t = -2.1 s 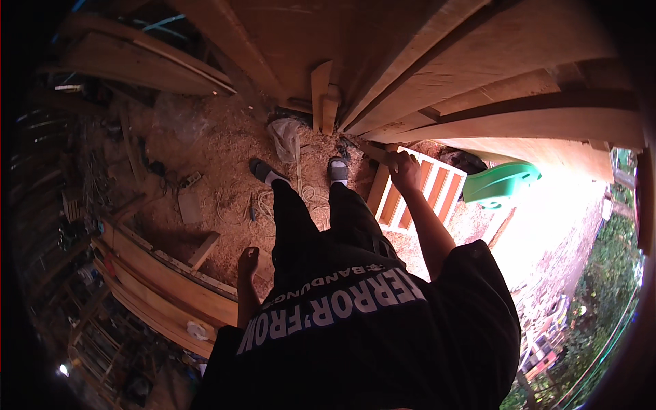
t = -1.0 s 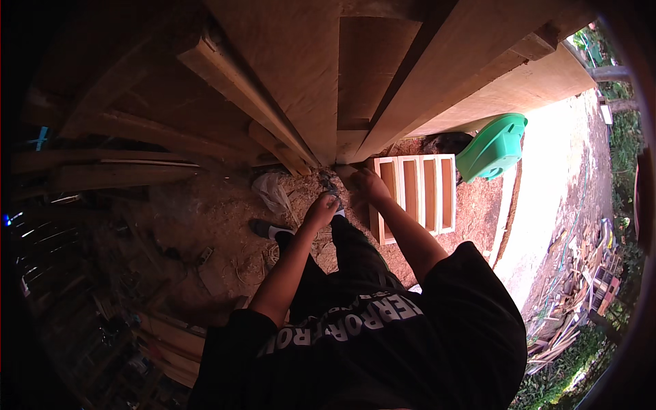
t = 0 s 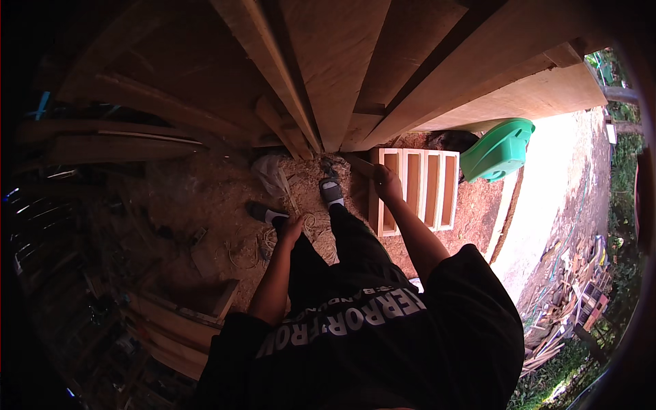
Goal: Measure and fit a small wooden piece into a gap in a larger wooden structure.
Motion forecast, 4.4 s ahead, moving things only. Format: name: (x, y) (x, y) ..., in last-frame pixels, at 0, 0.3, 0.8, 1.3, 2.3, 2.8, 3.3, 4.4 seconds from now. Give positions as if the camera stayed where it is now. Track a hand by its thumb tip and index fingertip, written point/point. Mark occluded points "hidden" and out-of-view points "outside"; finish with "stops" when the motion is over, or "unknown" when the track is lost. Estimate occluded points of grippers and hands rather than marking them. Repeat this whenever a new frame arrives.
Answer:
short wooden plank: (359, 165) (357, 160) (347, 163) (348, 146) (345, 151) (356, 152) (357, 150) (368, 150)
left hand: (302, 215)/(301, 224) (309, 219)/(307, 221) (306, 221)/(302, 222) (313, 212)/(309, 214) (346, 159)/(340, 144) (356, 157)/(349, 140) (351, 153)/(343, 144) (364, 145)/(359, 146)
right hand: (376, 175)/(374, 168) (368, 168)/(368, 159) (352, 169)/(348, 157) (362, 155)/(361, 148) (355, 158)/(358, 144) (366, 157)/(369, 142) (368, 157)/(373, 142) (375, 158)/(381, 141)

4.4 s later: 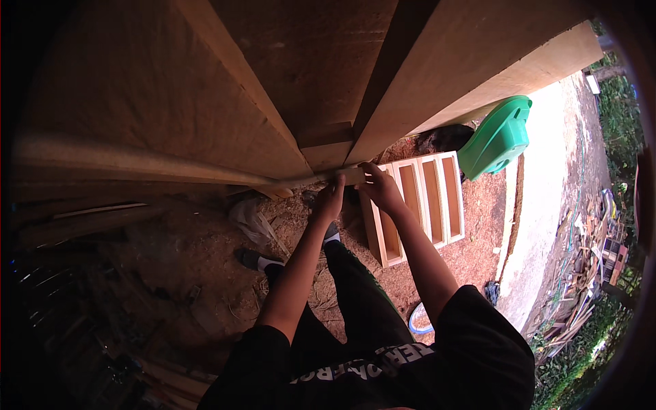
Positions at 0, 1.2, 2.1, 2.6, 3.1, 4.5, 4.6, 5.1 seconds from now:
left hand: (342, 175)/(338, 175) (350, 169)/(344, 169) (249, 330)/(250, 332) (316, 342)/(315, 336) (231, 330)/(238, 327) (198, 337)/(206, 336) (193, 333)/(200, 333) (183, 336)/(193, 338)
right hand: (359, 188)/(363, 165) (368, 181)/(372, 165) (384, 238)/(389, 232) (292, 197)/(296, 192) (223, 242)/(225, 232) (180, 246)/(186, 245) (172, 243)/(178, 242) (120, 253)/(124, 250)

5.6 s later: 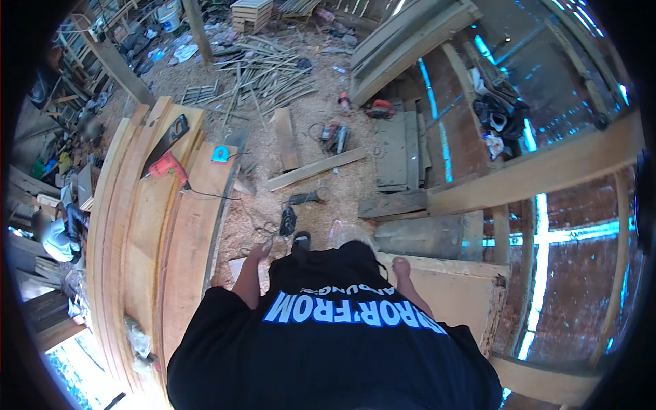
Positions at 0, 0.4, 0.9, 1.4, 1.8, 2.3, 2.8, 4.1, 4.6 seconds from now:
longer wooden plank: (318, 168) (318, 168) (318, 168) (318, 168) (310, 176) (317, 175) (294, 150) (317, 141) (312, 162)
left hand: (274, 247)/(264, 244) (267, 211)/(261, 215) (293, 229)/(290, 233) (315, 187)/(315, 187) (311, 190)/(314, 191) (302, 192)/(304, 197) (292, 142)/(275, 141) (337, 159)/(289, 168) (342, 159)/(300, 183)
right hand: (393, 260)/(393, 261) (391, 230)/(390, 230) (372, 175)/(375, 179) (323, 170)/(321, 164) (318, 178)/(310, 168) (330, 173)/(320, 164) (324, 157)/(313, 143) (301, 96)/(290, 99) (311, 136)/(286, 143)

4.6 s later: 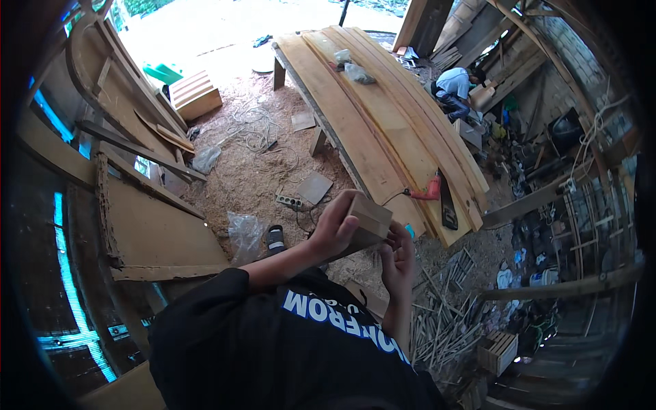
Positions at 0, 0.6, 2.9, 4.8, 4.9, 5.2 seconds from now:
longer wooden plank: (365, 222) (311, 125) (205, 28) (159, 91) stops
left hand: (356, 218)/(361, 197) (285, 116)/(303, 110) (200, 27)/(199, 29) (174, 77)/(176, 84) stops
right hand: (380, 244)/(390, 224) (315, 146)/(333, 123) (207, 31)/(206, 26) (157, 89)/(149, 94) (158, 90)/(150, 95) (160, 85)/(153, 91)

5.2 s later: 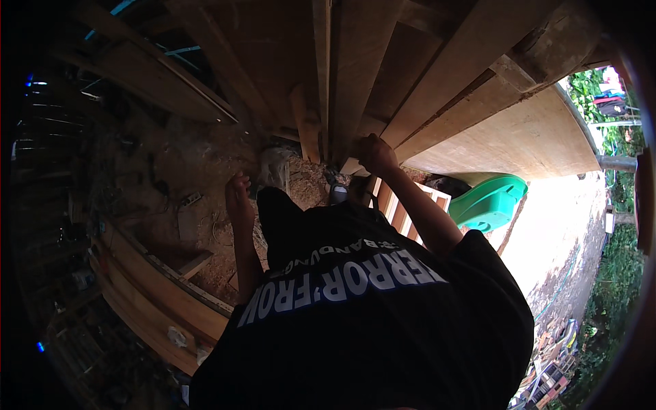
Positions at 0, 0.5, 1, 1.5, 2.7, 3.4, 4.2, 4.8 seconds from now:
longer wooden plank: (354, 159) (359, 160) (358, 156) (350, 157) (337, 149) (337, 146) (342, 145) (345, 144)
left hand: (238, 183)/(242, 175) (245, 159)/(251, 155) (241, 170)/(247, 167) (242, 188)/(248, 184) (248, 183)/(253, 179) (310, 160)/(312, 153) (335, 151)/(332, 124) (330, 159)/(339, 131)
right hand: (361, 163)/(355, 144) (369, 156)/(364, 140) (367, 153)/(368, 135) (354, 156)/(348, 139) (341, 147)/(338, 129) (349, 147)/(345, 135) (362, 157)/(355, 136) (378, 165)/(385, 146)

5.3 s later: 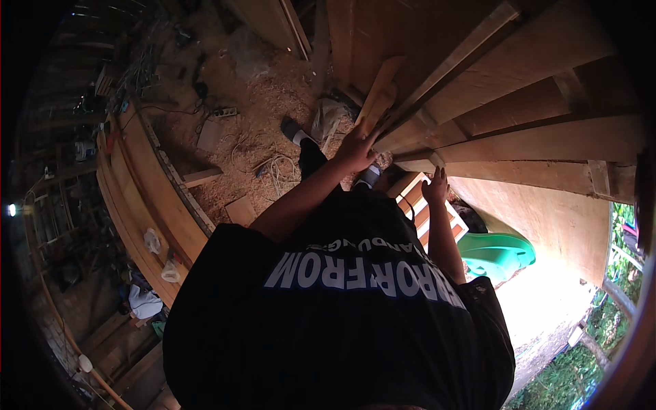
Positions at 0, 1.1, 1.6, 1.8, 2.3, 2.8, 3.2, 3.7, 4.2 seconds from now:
short wooden plank: (420, 162) (440, 162) (440, 162) (440, 162) hidden hidden hidden hidden hidden
longer wooden plank: (402, 134) (402, 134) (396, 144) (399, 148) (412, 153) (419, 154) (423, 151) stops
left hand: (375, 154)/(378, 128) (286, 159)/(278, 161) (287, 155)/(283, 158) (305, 140)/(303, 139) (396, 143)/(399, 140) (369, 143)/(370, 141) (379, 143)/(379, 139) (406, 149)/(407, 142) (413, 153)/(431, 138)
right hand: (425, 181)/(439, 164) (414, 135)/(430, 124) (400, 157)/(408, 143) (409, 161)/(416, 146) (425, 161)/(431, 148) (430, 159)/(438, 143) (435, 155)/(449, 140) (440, 162)/(450, 149) (445, 167)/(452, 149)

